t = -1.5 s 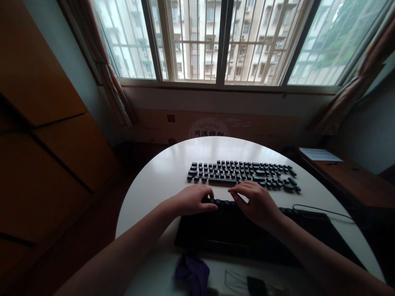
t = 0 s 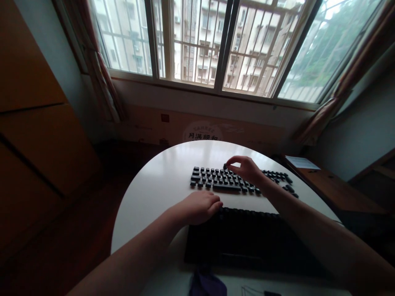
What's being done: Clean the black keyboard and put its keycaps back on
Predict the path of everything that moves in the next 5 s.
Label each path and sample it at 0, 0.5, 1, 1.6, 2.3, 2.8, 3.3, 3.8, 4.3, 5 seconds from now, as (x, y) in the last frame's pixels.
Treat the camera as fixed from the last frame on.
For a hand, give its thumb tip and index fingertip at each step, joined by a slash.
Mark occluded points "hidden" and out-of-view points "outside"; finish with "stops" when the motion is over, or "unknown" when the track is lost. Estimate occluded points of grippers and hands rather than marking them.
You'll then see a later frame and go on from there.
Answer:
black keycap: (225, 166) (229, 212) (229, 212) (227, 217) hidden hidden hidden hidden hidden hidden
black keycap: (226, 167) (226, 167) (226, 167) (226, 167) (226, 167) (226, 167) (222, 166) (243, 196) (236, 214) (237, 216)
left hand: (222, 205)/(218, 210) (222, 214)/(219, 208) (225, 208)/(219, 209) (225, 210)/(220, 209) (230, 213)/(227, 208) (230, 214)/(226, 209) (230, 213)/(226, 210) (228, 214)/(226, 209) (234, 207)/(227, 210) (239, 214)/(227, 210)
right hand: (227, 167)/(225, 168) (234, 218)/(232, 221) (233, 220)/(231, 224) (236, 228)/(230, 223) (250, 191)/(244, 191) (228, 165)/(224, 164) (224, 165)/(221, 164) (246, 193)/(242, 192) (243, 220)/(238, 215) (240, 218)/(241, 216)

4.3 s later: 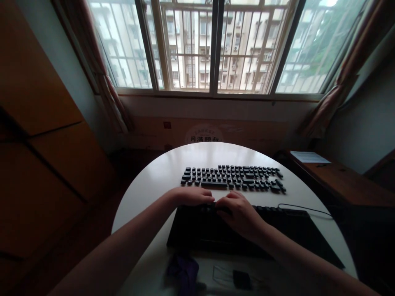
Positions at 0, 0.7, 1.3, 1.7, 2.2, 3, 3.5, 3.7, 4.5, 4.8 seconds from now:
black keycap: (220, 166) (220, 166) (220, 166) (220, 166) (220, 166) (214, 160) (220, 204) (221, 208) (219, 209) (222, 211)
left hand: (214, 202)/(211, 205) (217, 208)/(210, 205) (218, 209)/(209, 205) (219, 211)/(210, 205) (219, 210)/(210, 205) (216, 201)/(209, 205) (214, 210)/(209, 205) (215, 208)/(209, 204) (217, 207)/(209, 204) (223, 207)/(217, 204)
right hand: (221, 213)/(216, 209) (220, 211)/(218, 209) (222, 209)/(220, 209) (226, 201)/(222, 202) (226, 165)/(222, 165) (215, 161)/(214, 161) (224, 209)/(223, 206) (222, 214)/(221, 213) (224, 214)/(219, 218) (231, 223)/(224, 223)

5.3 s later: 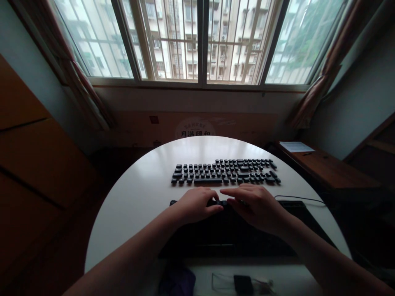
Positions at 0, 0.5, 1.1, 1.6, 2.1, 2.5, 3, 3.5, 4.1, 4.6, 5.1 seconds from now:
black keycap: (217, 161) (217, 161) (216, 161) (210, 155) (232, 192) (226, 201) (220, 205) (221, 207) hidden hidden hidden
left hand: (223, 210)/(221, 200) (221, 210)/(219, 203) (222, 209)/(217, 204) (220, 210)/(217, 204) (211, 212)/(218, 204) (208, 206)/(213, 209) (207, 208)/(216, 211) (209, 210)/(221, 212) stops
right hand: (232, 201)/(219, 192) (227, 182)/(220, 180) (219, 160)/(215, 158) (211, 156)/(209, 155) (234, 195)/(229, 192) (231, 204)/(225, 199) (227, 213)/(216, 202) (227, 213)/(215, 198) (231, 204)/(221, 188) (230, 167)/(224, 166) (221, 161)/(218, 160)

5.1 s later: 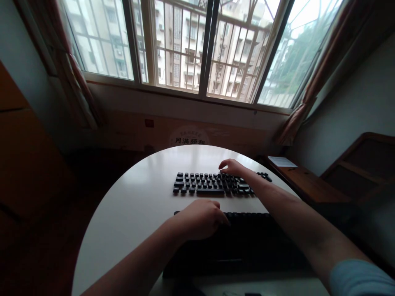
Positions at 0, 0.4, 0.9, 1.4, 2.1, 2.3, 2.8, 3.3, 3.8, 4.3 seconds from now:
black keycap: (221, 171) (221, 167) (231, 214) (229, 216) (229, 220) (232, 214) (234, 218) (231, 221) (232, 221) hidden
left hand: (217, 222)/(231, 226) (215, 216)/(225, 222) (215, 217)/(221, 222) (216, 217)/(222, 223) (216, 217)/(222, 222) (215, 216)/(222, 221) (215, 216)/(221, 220) (215, 216)/(221, 221) (217, 215)/(224, 219) (233, 229)/(240, 227)
right hand: (222, 171)/(219, 170) (222, 168)/(220, 167) (239, 223)/(231, 215) (238, 224)/(228, 215) (237, 226)/(230, 222) (237, 220)/(234, 216) (237, 223)/(235, 221) (238, 224)/(235, 227) (238, 224)/(238, 229) (251, 198)/(245, 197)

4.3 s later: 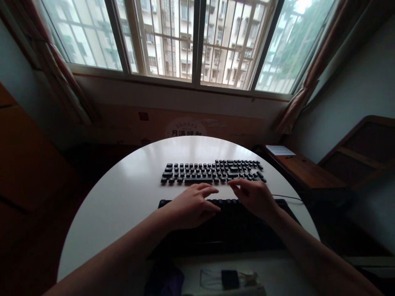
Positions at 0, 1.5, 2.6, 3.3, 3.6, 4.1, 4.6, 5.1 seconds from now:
black keycap: (217, 162) (213, 156) (224, 206) (226, 209) hidden hidden hidden hidden
black keycap: (222, 162) (222, 162) (222, 162) (222, 162) (222, 162) (222, 162) (220, 161) (216, 154)
left hand: (214, 216)/(222, 214) (203, 206)/(195, 209) (208, 200)/(200, 200) (209, 201)/(200, 201) (217, 211)/(224, 204) (222, 230)/(230, 209) (223, 233)/(229, 207) (223, 236)/(229, 207)
right hand: (234, 187)/(229, 186) (215, 158)/(213, 157) (228, 212)/(224, 212) (230, 209)/(229, 212) (244, 186)/(242, 194) (230, 160)/(228, 159) (221, 162)/(220, 159) (217, 155)/(216, 155)

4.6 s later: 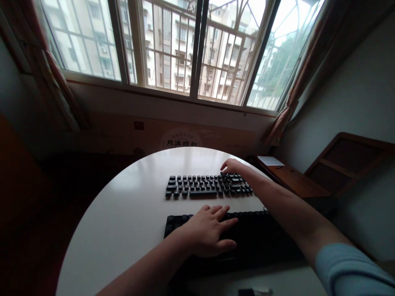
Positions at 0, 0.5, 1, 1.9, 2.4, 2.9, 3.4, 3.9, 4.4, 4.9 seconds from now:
black keycap: (222, 173) (220, 166) (249, 211) (244, 218) (246, 222) hidden hidden hidden hidden hidden
black keycap: (229, 173) (229, 173) (229, 173) (229, 173) (229, 173) (229, 173) (225, 172) (229, 170) (249, 213) (249, 216)
left hand: (238, 247)/(239, 219) (238, 251)/(239, 220) (238, 249)/(241, 220) (233, 235)/(238, 225) (233, 245)/(242, 220) (237, 248)/(241, 221) (237, 249)/(239, 218) (233, 238)/(236, 213) (216, 207)/(211, 210) (214, 207)/(207, 211)
right hand: (223, 173)/(221, 170) (220, 167)/(219, 166) (249, 212)/(244, 207) (244, 224)/(238, 224) (243, 222)/(251, 230) (234, 171)/(232, 169) (227, 172)/(225, 170) (230, 171)/(228, 170) (251, 218)/(245, 218) (250, 222)/(245, 222)

